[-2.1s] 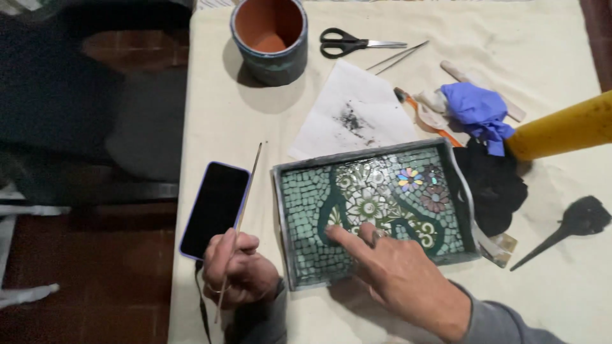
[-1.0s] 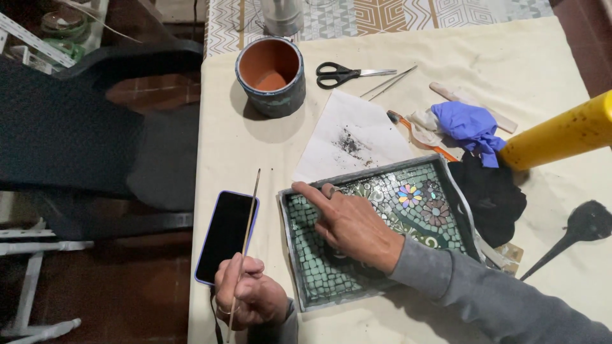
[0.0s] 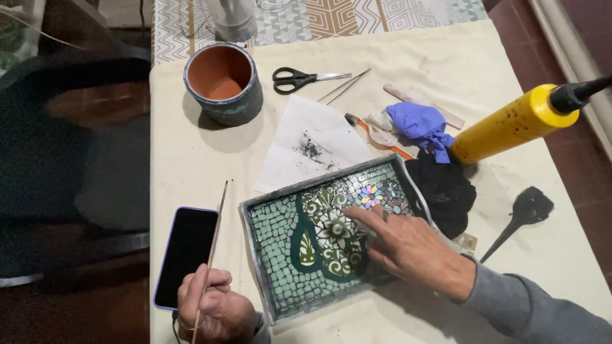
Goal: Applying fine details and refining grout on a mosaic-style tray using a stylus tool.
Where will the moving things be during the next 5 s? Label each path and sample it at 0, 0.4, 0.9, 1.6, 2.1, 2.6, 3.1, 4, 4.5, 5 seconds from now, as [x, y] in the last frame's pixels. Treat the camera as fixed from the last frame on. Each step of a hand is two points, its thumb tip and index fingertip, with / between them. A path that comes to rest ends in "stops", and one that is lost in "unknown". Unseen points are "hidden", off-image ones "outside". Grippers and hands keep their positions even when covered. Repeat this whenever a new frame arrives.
thin wooden stylus stick: [210, 261] [206, 259] [208, 252] [240, 219] [209, 207] [200, 215] [211, 215] [391, 243] [376, 237] [378, 234]
small clear spray bottle: hidden hidden hidden [377, 76] [357, 71] stops
black cloth: [444, 193] [444, 193] [444, 193] [444, 193] [444, 193] [437, 184] [526, 171] [462, 217] stops
left hand: [204, 301]/[197, 271] [194, 296]/[195, 270] [197, 290]/[196, 266] [292, 278]/[248, 233] [217, 250]/[216, 230] [230, 237]/[221, 221] [250, 242]/[229, 219] [252, 248]/[228, 228] [257, 250]/[234, 227] [246, 251]/[236, 228]
right hand: [376, 248]/[351, 209] [389, 246]/[375, 204] [399, 240]/[386, 199] [376, 78]/[402, 13] [371, 98]/[401, 10] [446, 205]/[437, 187] [552, 182]/[569, 165] [372, 228]/[364, 204] [364, 233]/[350, 208] [367, 229]/[354, 208]

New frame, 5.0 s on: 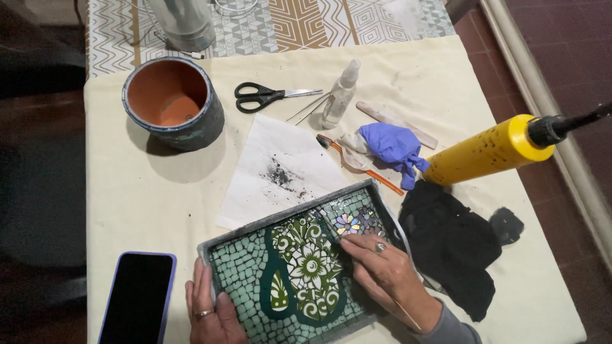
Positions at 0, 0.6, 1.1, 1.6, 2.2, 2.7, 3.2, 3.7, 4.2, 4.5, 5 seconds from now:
thin wooden stylus stick: [368, 270] [377, 262] [385, 257] [378, 256] [373, 255] [373, 255] [372, 256] [363, 266] [342, 283] stops
right hand: [356, 265]/[342, 242] [361, 259]/[345, 238] [370, 255]/[351, 237] [361, 249]/[344, 230] [356, 251]/[338, 232] [359, 252]/[341, 235] [358, 250]/[343, 232] [350, 262]/[335, 236] [331, 277]/[316, 249] [328, 273]/[316, 248] [325, 277]/[315, 250]

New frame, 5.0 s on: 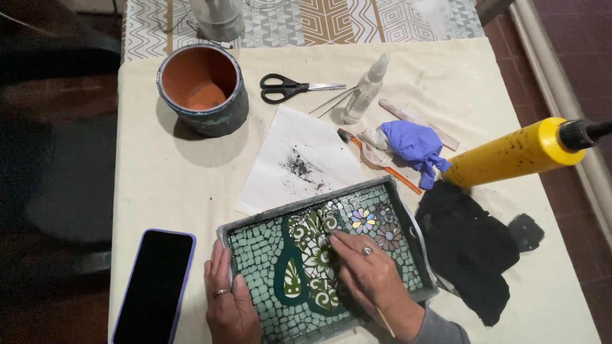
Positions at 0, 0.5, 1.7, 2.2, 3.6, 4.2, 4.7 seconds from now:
thin wooden stylus stick: [354, 273] [357, 273] [367, 274] [364, 272] [364, 273] [361, 273] [355, 280]

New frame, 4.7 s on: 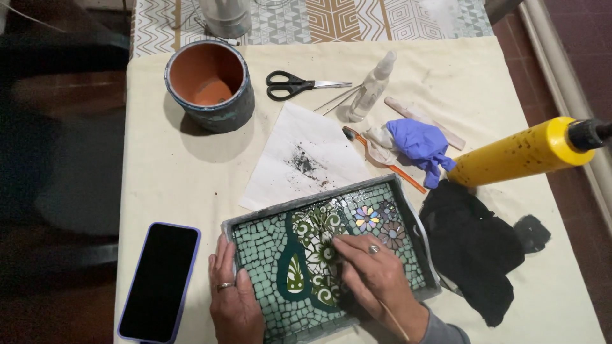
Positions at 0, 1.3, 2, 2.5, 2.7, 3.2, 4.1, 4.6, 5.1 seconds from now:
thin wooden stylus stick: [361, 279] [342, 275] [357, 286] [369, 282] [362, 287] [361, 290] [366, 312] [407, 285] [413, 287]
right hand: [345, 265]/[334, 242] [328, 266]/[316, 236] [339, 275]/[329, 253] [353, 279]/[338, 258] [344, 278]/[327, 259] [341, 281]/[327, 262] [345, 303]/[335, 289] [385, 268]/[376, 246] [387, 274]/[377, 260]

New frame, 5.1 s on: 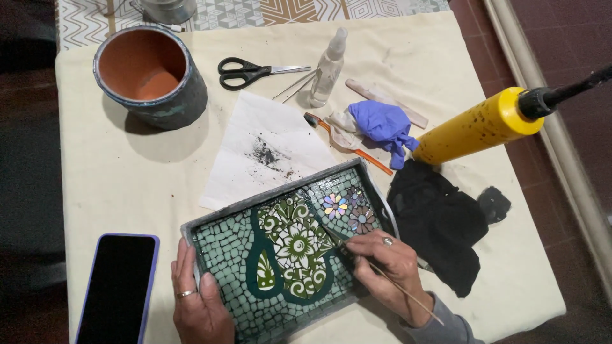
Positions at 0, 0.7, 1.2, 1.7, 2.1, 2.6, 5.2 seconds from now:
thin wooden stylus stick: [382, 273] [373, 258] [375, 235] [360, 249] [364, 253] [373, 244] [386, 280]
left hand: [206, 280]/[192, 251] [208, 277]/[195, 248] [210, 278]/[195, 252] [208, 278]/[195, 253] [210, 278]/[196, 252] [209, 277]/[195, 251] [203, 274]/[189, 237]
right hand: [357, 263]/[346, 250] [352, 242]/[346, 220] [357, 224]/[350, 203] [344, 233]/[342, 213] [347, 233]/[346, 213] [356, 225]/[356, 205] [376, 257]/[377, 239]

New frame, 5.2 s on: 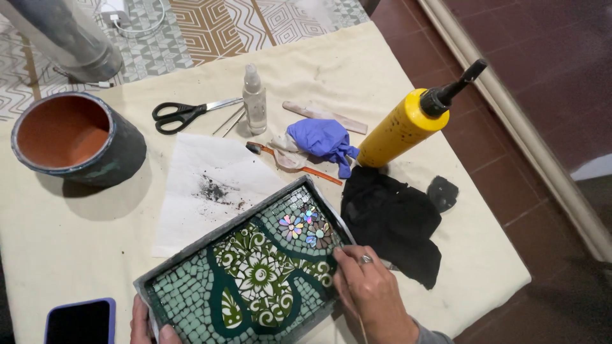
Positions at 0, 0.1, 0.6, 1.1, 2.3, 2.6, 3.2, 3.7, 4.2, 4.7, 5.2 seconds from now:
thin wooden stylus stick: [351, 291] [359, 301] [336, 266] [391, 238] [233, 281] [235, 291] [224, 287] [219, 281] [235, 287] [237, 285] [226, 290]
left hand: [168, 323]/[150, 286] [168, 321]/[154, 282] [167, 322]/[143, 289] [172, 324]/[151, 289] [174, 327]/[119, 319] [173, 328]/[119, 317] [174, 331]/[123, 319] [176, 330]/[123, 319] [174, 329]/[120, 319] stops
right hand: [338, 270]/[336, 251] [345, 281]/[344, 263] [326, 256]/[322, 231] [378, 233]/[360, 214] [193, 292]/[190, 284] [193, 295]/[186, 286] [185, 297]/[183, 289] [181, 294]/[183, 285] [196, 286]/[200, 281] [195, 295]/[197, 283] [187, 298]/[185, 288]

